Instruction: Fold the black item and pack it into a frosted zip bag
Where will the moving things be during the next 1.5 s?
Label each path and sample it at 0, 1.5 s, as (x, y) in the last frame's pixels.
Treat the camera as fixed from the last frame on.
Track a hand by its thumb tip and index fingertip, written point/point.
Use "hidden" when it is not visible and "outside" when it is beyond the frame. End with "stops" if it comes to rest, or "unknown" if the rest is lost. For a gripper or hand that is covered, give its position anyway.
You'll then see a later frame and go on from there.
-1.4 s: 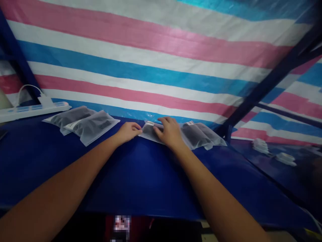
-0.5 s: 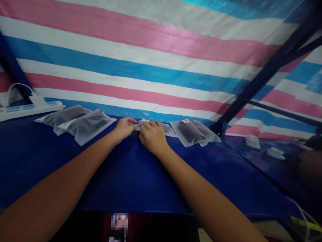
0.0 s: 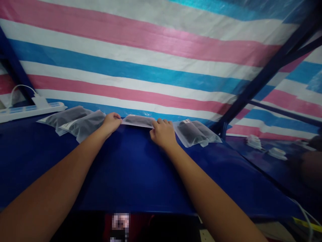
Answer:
right hand: (155, 130)/(154, 127) (159, 127)/(160, 128)

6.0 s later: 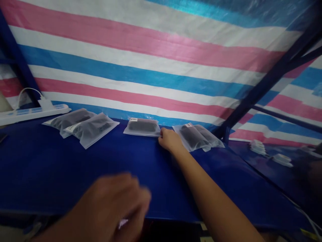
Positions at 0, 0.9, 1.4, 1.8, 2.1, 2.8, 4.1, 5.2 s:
frosted zip bag: (142, 127) (145, 128) (142, 131) (142, 135) (145, 135) (148, 137) (130, 141) (140, 150)
folded black cloth: (142, 126) (145, 128) (143, 130) (144, 136) (146, 140) (148, 141) (166, 149) (156, 130)
left hand: (140, 176)/(149, 176) (134, 126)/(134, 127) (135, 121)/(132, 122) (142, 130)/(137, 134) (144, 132)/(143, 131) (141, 127)/(136, 135) (124, 123)/(119, 125) (147, 146)/(151, 136)

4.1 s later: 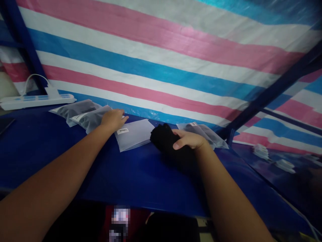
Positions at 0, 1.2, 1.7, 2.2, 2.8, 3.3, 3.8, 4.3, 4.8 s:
frosted zip bag: (135, 134) (145, 144) (145, 145) (145, 145) (137, 144) (137, 144) (137, 144) (137, 144) (143, 140)
folded black cloth: (171, 145) (161, 125) (162, 127) (159, 128) (144, 131) (142, 131) (145, 122) (150, 128) (167, 123)
left hand: (129, 117)/(124, 118) (151, 141)/(155, 132) (152, 143)/(154, 132) (152, 141)/(150, 128) unknown
right hand: (173, 149)/(161, 140) (162, 121)/(156, 122) (163, 122)/(159, 122) (161, 123)/(158, 123) (155, 132)/(143, 122) (151, 132)/(137, 126) (158, 117)/(150, 119) (149, 122)/(147, 122) (171, 115)/(168, 117)

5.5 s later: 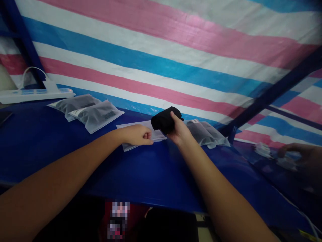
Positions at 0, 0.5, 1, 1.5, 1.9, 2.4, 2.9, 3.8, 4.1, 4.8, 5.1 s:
frosted zip bag: (142, 134) (142, 133) (131, 126) (136, 122) (138, 114) (136, 104) (143, 111) (152, 122) (156, 127) (154, 123) (151, 123)
folded black cloth: (166, 120) (163, 121) (158, 124) (155, 130) (156, 130) (155, 130) (153, 140) (159, 131) (158, 129) (155, 126) (151, 123)
left hand: (153, 145)/(148, 143) (147, 144)/(147, 142) (146, 129)/(147, 129) (145, 117)/(143, 116) (142, 116)/(144, 114) (145, 114)/(150, 111) (149, 122)/(157, 119) (150, 134)/(147, 137) (160, 141)/(158, 145) (146, 130)/(142, 132) (136, 122)/(133, 122)
right hand: (170, 111)/(166, 114) (168, 111)/(164, 114) (158, 115)/(154, 119) (152, 123)/(151, 121) (151, 127)/(153, 120) (150, 131)/(153, 114) (148, 129)/(145, 123) (159, 121)/(159, 120) unknown

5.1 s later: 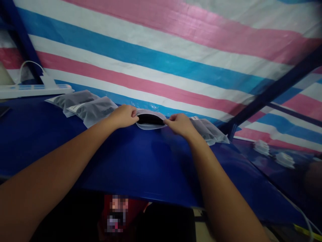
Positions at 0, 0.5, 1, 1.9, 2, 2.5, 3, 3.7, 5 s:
frosted zip bag: (150, 119) (145, 117) (137, 115) (136, 115) (136, 115) (150, 117) (156, 116) (156, 118) (146, 134)
folded black cloth: (150, 120) (145, 119) (137, 116) (135, 116) (135, 116) (151, 117) (155, 116) (156, 118) (151, 130)
left hand: (135, 118)/(132, 118) (129, 116)/(134, 114) (149, 128)/(154, 122) (155, 127)/(153, 125) (154, 127)/(152, 125) (148, 119)/(147, 121) (138, 109)/(138, 110) (143, 117)/(145, 118) (154, 133)/(156, 121)
right hand: (165, 121)/(167, 126) (155, 124)/(159, 119) (154, 125)/(155, 123) (153, 124)/(157, 123) (154, 124)/(158, 123) (164, 121)/(169, 120) (176, 120)/(180, 119) (171, 119)/(173, 121) (157, 117)/(158, 106)

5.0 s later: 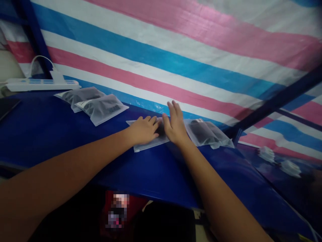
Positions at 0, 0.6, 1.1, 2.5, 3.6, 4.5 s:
frosted zip bag: (150, 134) (148, 134) (146, 132) (146, 127) (118, 112) (110, 111)
folded black cloth: (155, 130) (153, 130) (151, 128) (148, 123) (118, 110) (112, 109)
left hand: (158, 133)/(160, 122) (158, 130)/(160, 119) (156, 129)/(153, 117) (151, 128)/(148, 115) (127, 114)/(117, 101) (157, 122)/(155, 116)
right hand: (162, 117)/(163, 106) (163, 119)/(164, 112) (158, 123)/(154, 117) (154, 123)/(154, 114) (157, 121)/(158, 116) (190, 126)/(200, 124)

